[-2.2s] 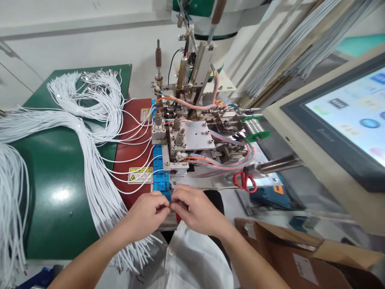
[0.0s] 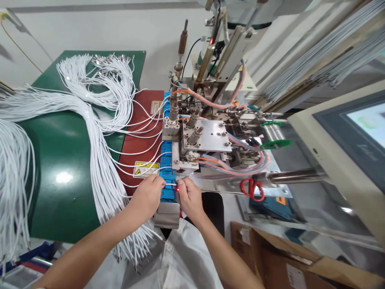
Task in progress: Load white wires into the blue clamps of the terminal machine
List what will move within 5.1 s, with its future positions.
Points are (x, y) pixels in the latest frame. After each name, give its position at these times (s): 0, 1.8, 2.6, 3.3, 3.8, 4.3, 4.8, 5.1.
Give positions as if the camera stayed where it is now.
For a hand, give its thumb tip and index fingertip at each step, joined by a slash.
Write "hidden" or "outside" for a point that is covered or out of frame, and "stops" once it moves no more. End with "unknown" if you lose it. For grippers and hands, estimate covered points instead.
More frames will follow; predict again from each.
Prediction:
white wire: (168, 184) (158, 169) stops
white wire: hidden (179, 229) (184, 198) (181, 196) (180, 195) (179, 193) (178, 192) (170, 184)
left hand: (160, 184)/(165, 187) (172, 217)/(173, 214) (181, 201)/(186, 197) (179, 196)/(182, 199) (177, 196)/(180, 199) (176, 195)/(177, 199) (175, 193)/(177, 185) (164, 186)/(169, 184)
right hand: (180, 180)/(181, 192) (207, 204)/(196, 204) (194, 194)/(188, 197) (186, 196)/(184, 198) (187, 194)/(184, 199) (184, 197)/(180, 200) (184, 192)/(182, 196) (184, 186)/(181, 190)

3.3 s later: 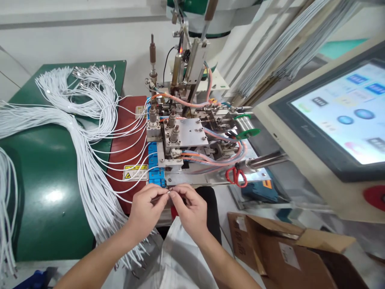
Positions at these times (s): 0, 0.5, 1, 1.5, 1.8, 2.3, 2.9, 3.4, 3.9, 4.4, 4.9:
white wire: (167, 192) (165, 191) (165, 190) (165, 190) (159, 184) (157, 184) (159, 184) (148, 172) stops
white wire: hidden hidden hidden hidden hidden hidden hidden hidden (167, 202) (170, 193) (168, 195)
left hand: (166, 193)/(170, 195) (165, 193)/(168, 196) (164, 193)/(166, 196) (164, 191)/(165, 183) (153, 186)/(158, 184) (149, 183)/(154, 185) (150, 187)/(154, 187) (140, 223)/(134, 232) (160, 204)/(165, 203) (166, 196)/(173, 192) (165, 196)/(169, 197)
right hand: (173, 192)/(171, 194) (173, 190)/(171, 195) (171, 193)/(168, 197) (172, 189)/(170, 193) (172, 183)/(170, 188) (170, 182)/(169, 188) (169, 177)/(171, 188) (189, 177)/(183, 188) (191, 193)/(179, 195) (179, 192)/(175, 192) (174, 195)/(170, 196)

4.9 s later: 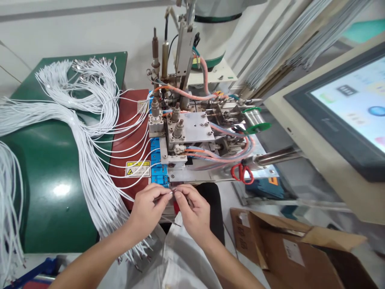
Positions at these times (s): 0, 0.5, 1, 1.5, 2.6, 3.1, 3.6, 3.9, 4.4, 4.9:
white wire: (171, 192) (168, 189) (169, 192) (166, 194) (164, 200) (166, 197) (166, 196) (164, 190) stops
left hand: (168, 193)/(172, 195) (167, 192)/(169, 194) (167, 194)/(171, 198) (167, 194)/(172, 197) (166, 201)/(173, 201) (164, 198)/(171, 196) (165, 198)/(171, 198) (163, 191)/(167, 191) stops
right hand: (177, 192)/(174, 193) (173, 189)/(170, 191) (174, 190)/(170, 193) (173, 191)/(174, 197) (169, 197)/(171, 202) unknown

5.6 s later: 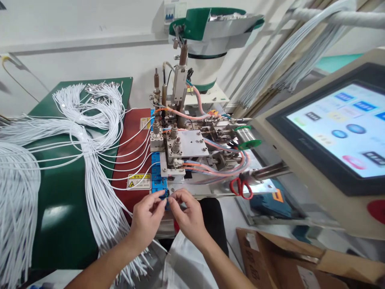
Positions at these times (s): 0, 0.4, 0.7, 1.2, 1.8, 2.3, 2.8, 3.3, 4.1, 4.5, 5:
white wire: (166, 199) (162, 192) (162, 193) (161, 192) (161, 193) (151, 180) stops
white wire: hidden hidden hidden hidden hidden hidden (167, 212) (173, 203) (169, 199) stops
left hand: (163, 200)/(164, 190) (155, 193)/(161, 195) (154, 193)/(159, 194) (153, 192)/(158, 194) (152, 195)/(157, 196) (150, 195)/(155, 189) (159, 215)/(159, 217) (173, 204)/(177, 210) (168, 201)/(171, 204) (170, 203)/(174, 208) (168, 200)/(172, 210)
right hand: (171, 197)/(171, 205) (173, 190)/(172, 196) (173, 193)/(172, 198) (173, 188)/(173, 196) (171, 187)/(174, 200) (190, 183)/(185, 195) (192, 193)/(183, 203) (178, 203)/(174, 204) (174, 198)/(172, 201) (175, 202)/(175, 207) (173, 199)/(174, 205)

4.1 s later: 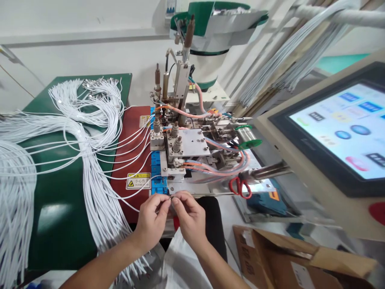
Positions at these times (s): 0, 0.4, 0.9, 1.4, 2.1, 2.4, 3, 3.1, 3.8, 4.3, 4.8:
white wire: (170, 199) (171, 203) (170, 201) (169, 208) (168, 201) (169, 198) (170, 197) (169, 196) (170, 197) (162, 192) (161, 191)
left hand: (168, 201)/(171, 204) (170, 203)/(174, 208) (168, 201)/(173, 210) (168, 205)/(172, 216) (166, 199)/(169, 206) (168, 200)/(171, 204) (168, 201)/(172, 191) (168, 201)/(172, 191) (167, 200)/(168, 188) (154, 194)/(160, 194) (153, 192)/(158, 195)
right hand: (174, 199)/(172, 201) (176, 202)/(175, 207) (173, 199)/(174, 206) (173, 202)/(175, 211) (173, 203)/(171, 207) (174, 196)/(172, 198) (174, 196)/(173, 201) (175, 195)/(174, 202) (176, 197)/(173, 203) (173, 191)/(171, 196) (174, 191)/(172, 197)

